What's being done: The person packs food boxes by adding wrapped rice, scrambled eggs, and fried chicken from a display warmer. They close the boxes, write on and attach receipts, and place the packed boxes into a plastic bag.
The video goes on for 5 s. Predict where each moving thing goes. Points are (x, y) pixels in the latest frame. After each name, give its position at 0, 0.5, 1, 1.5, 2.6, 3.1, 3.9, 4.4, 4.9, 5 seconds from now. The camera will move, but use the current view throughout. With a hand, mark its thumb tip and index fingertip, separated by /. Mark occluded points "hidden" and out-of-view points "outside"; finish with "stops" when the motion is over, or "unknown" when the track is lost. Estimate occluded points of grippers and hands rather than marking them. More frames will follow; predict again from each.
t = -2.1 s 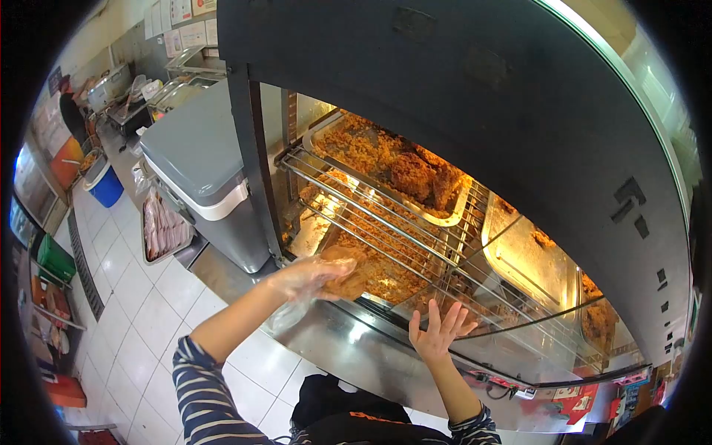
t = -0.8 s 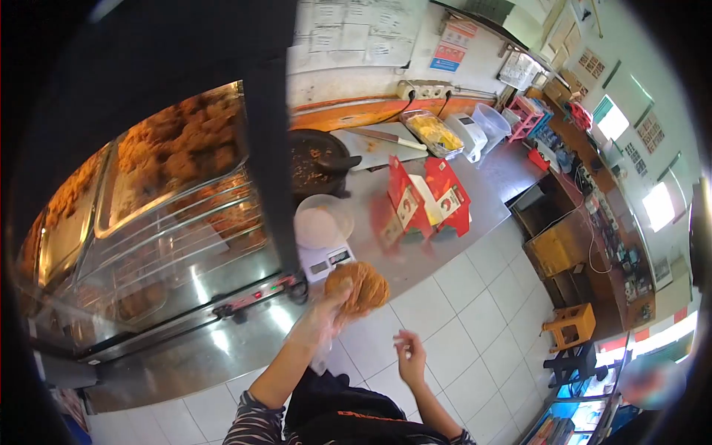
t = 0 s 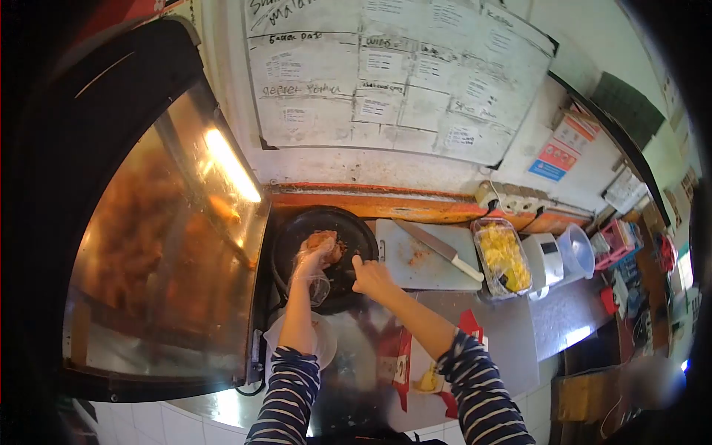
dark fried chicken piece: (319, 244) (308, 263) (301, 267) (301, 267) (301, 267) (301, 267) (308, 269) (297, 247) (424, 294) (449, 314)
black stone pestle: (352, 265) (334, 224) (296, 237) (305, 261) (337, 238) (332, 241) (335, 261) (340, 280) (354, 269) (356, 267)
left hand: (331, 241)/(323, 235) (307, 262)/(285, 254) (279, 334)/(279, 324) (268, 379)/(273, 370) (310, 371)/(300, 354) (306, 354)/(297, 341) (319, 276)/(308, 239) (293, 245)/(304, 229) (433, 291)/(446, 276) (458, 322)/(467, 312)
right hand: (356, 279)/(360, 264) (339, 223)/(339, 200) (294, 234)/(300, 223) (300, 252)/(308, 238) (334, 230)/(344, 224) (330, 230)/(338, 223) (333, 253)/(337, 242) (349, 286)/(330, 270) (420, 358)/(422, 342) (409, 382)/(416, 359)

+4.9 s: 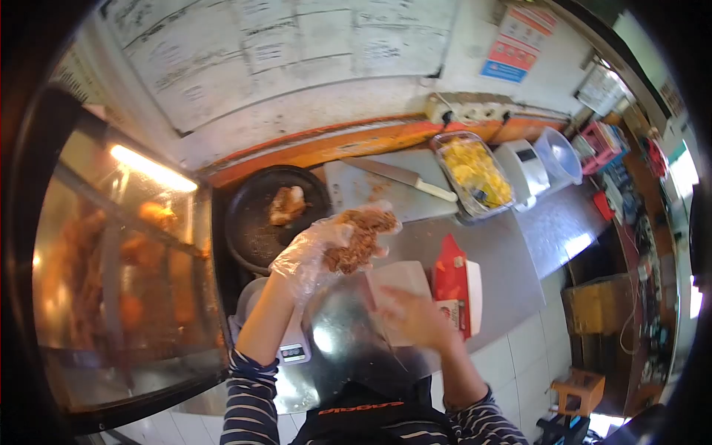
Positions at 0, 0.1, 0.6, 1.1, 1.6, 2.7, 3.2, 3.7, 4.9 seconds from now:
dark fried chicken piece: (356, 240) (400, 255) (401, 280) (401, 280) (417, 274) (396, 279) stops
pale fried chicken piece: (287, 205) (287, 205) (287, 205) (287, 205) (287, 205) (287, 205) (284, 198) (281, 193) (449, 274)
red paper meal box: (398, 300) (398, 304) (389, 305) (389, 302) (381, 304) (378, 303) (396, 299) (400, 299) (397, 308)
left hand: (357, 237)/(381, 211) (409, 266)/(426, 248) (413, 257)/(416, 251) (416, 258)/(406, 255) (421, 290)/(420, 277) (401, 248)/(386, 247) (307, 193)/(280, 187) (295, 200)/(280, 183) (493, 287)/(503, 236)
right hand: (383, 312)/(384, 291) (378, 342)/(382, 312) (391, 366)/(394, 335) (382, 347)/(389, 314) (374, 357)/(380, 324) (404, 341)/(405, 325) (403, 327)/(398, 318) (372, 335)/(390, 295) (482, 291)/(484, 275)

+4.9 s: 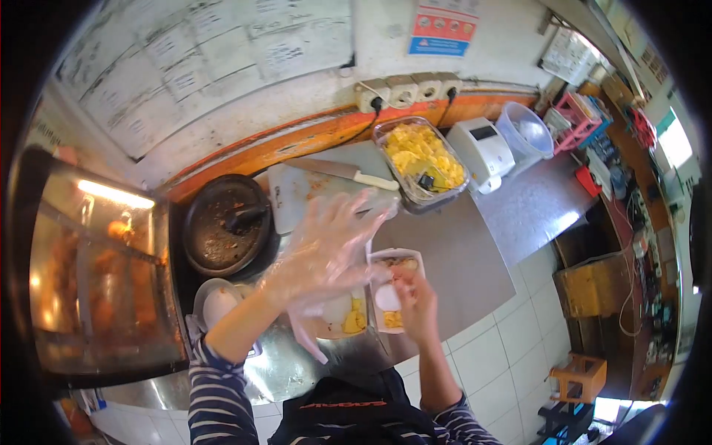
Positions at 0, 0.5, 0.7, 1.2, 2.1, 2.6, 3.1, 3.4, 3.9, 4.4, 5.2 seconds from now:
dark fried chicken piece: (333, 274) (333, 274) (333, 274) (333, 274) (333, 274) (333, 274) (419, 270) hidden hidden hidden hidden
pale fried chicken piece: (399, 267) (399, 267) (399, 267) (399, 267) (399, 267) (399, 267) (399, 267) (488, 248) hidden hidden hidden
red paper meal box: (337, 309) (337, 309) (337, 309) (337, 309) (337, 309) (331, 297) (426, 291) (494, 264) (551, 204) (554, 190) (554, 190)
red paper meal box: (396, 291) (391, 288) (391, 288) (391, 288) (391, 288) (391, 288) (391, 288) (529, 256) (565, 202) (555, 184) (555, 184)
white paper receipt: hidden hidden hidden hidden hidden (295, 364) (400, 285) (458, 259) (516, 228) (547, 210) (558, 228)
left hand: (381, 280)/(390, 221) (228, 357)/(204, 327) (198, 323)/(176, 308) (209, 255)/(204, 279) unknown
right hand: (394, 284)/(398, 266) (182, 259)/(188, 259) (173, 260)/(181, 260) (261, 338)/(251, 333) (296, 403)/(293, 397) (436, 284)/(436, 292) (489, 274)/(489, 266) (540, 253)/(534, 252) (570, 200)/(566, 202) (532, 128)/(528, 124) (528, 145)/(529, 140)

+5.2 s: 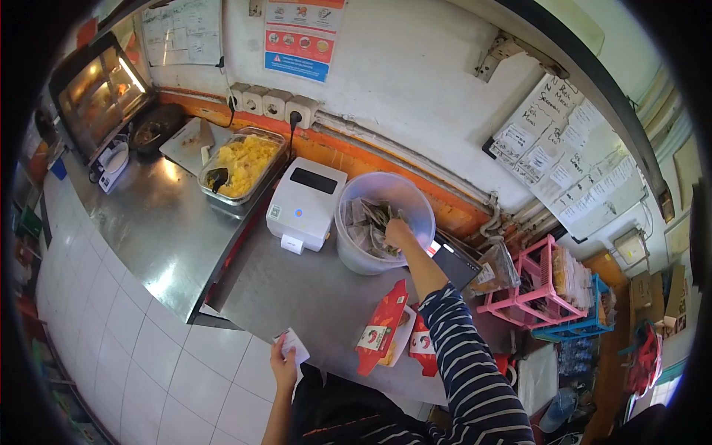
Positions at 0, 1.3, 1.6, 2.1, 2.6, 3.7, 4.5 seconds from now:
red paper meal box: (385, 330) (385, 330) (385, 330) (385, 330) (388, 330) (431, 329) (431, 329)
red paper meal box: (423, 345) (423, 345) (423, 345) (423, 345) (423, 345) (423, 345) (436, 329)
white paper receipt: (293, 346) (312, 354) (303, 368) (358, 333) hidden hidden hidden
green sambal sachet: hidden hidden (382, 212) (375, 336) (357, 337) stops
left hand: (293, 349)/(285, 335) (314, 360)/(311, 344) (304, 371)/(300, 356) (368, 355)/(360, 331) (361, 315)/(370, 317) (453, 320)/(440, 306) (443, 341)/(440, 332)
right hand: (381, 242)/(393, 240) (382, 242)/(377, 225) (388, 230)/(390, 224) (386, 344)/(392, 340) (453, 333)/(461, 326) (622, 317)/(620, 323) (545, 337)/(541, 342)

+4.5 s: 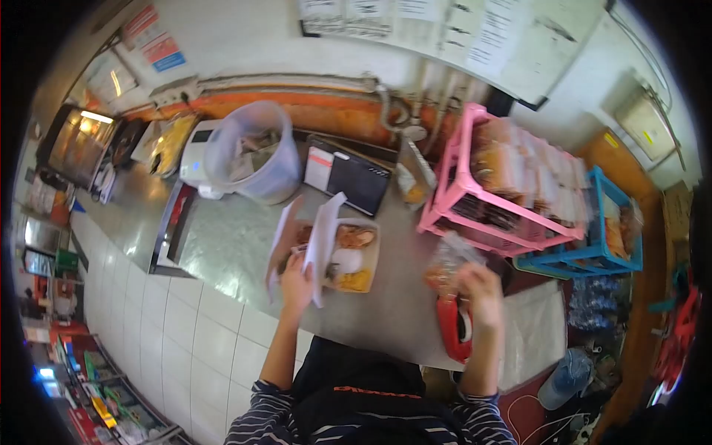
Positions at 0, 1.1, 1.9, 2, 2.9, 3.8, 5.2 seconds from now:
white paper receipt: hidden (396, 322) (422, 313) (423, 312) (422, 311) (422, 312) hidden
red sambal sachet: (451, 265) hidden (331, 266) stops
black pen: hidden hidden (438, 331) (426, 334) (426, 336) (431, 338) (424, 346)
left hand: (309, 265)/(305, 253) (391, 339)/(397, 318) (406, 341)/(419, 308) stops
right hand: (462, 269)/(457, 277) (455, 304)/(464, 300) (443, 334)/(444, 330) (426, 337)/(427, 331) (424, 336)/(425, 332) (430, 337)/(430, 334) (422, 345)/(421, 342)

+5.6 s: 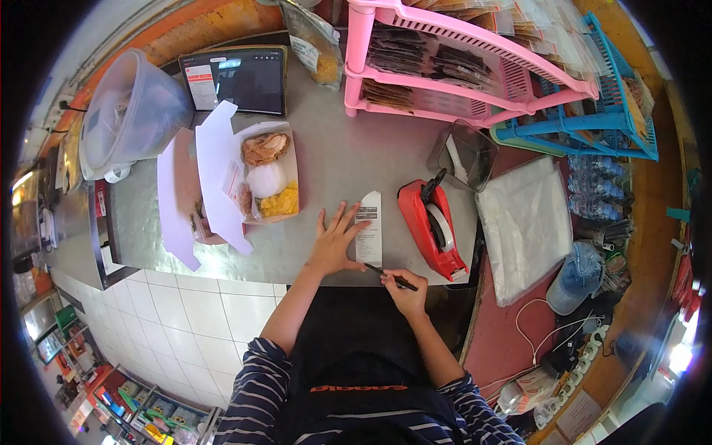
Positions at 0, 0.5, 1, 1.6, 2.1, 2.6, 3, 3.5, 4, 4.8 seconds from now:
pale fried chicken piece: (264, 148) (264, 148) (264, 148) (264, 148) (334, 249) (334, 243) (333, 238) (333, 231) hidden hidden
red paper meal box: (258, 176) (258, 176) (258, 176) (265, 176) (303, 252) (311, 249) (312, 247) (300, 231) stops
white paper receipt: (368, 229) (369, 230) (378, 234) (311, 326) stops
black pen: (390, 277) (420, 263) hidden hidden hidden hidden hidden hidden hidden hidden
left hand: (363, 269)/(369, 222) (362, 271)/(369, 223) (368, 270)/(376, 221) (229, 240)/(217, 221) (251, 284)/(242, 263) (261, 270)/(265, 255) (257, 252)/(271, 256) (237, 236)/(257, 245) (261, 247)/(265, 237) (288, 275)/(287, 248)
right hand: (388, 275)/(388, 270) (418, 263)/(418, 261) (415, 213)/(450, 175) (351, 207)/(354, 175) (342, 227)/(334, 214) (359, 258)/(352, 236) (332, 229)/(338, 241) (322, 218)/(333, 219) (330, 213)/(325, 211) (323, 271)/(301, 247)

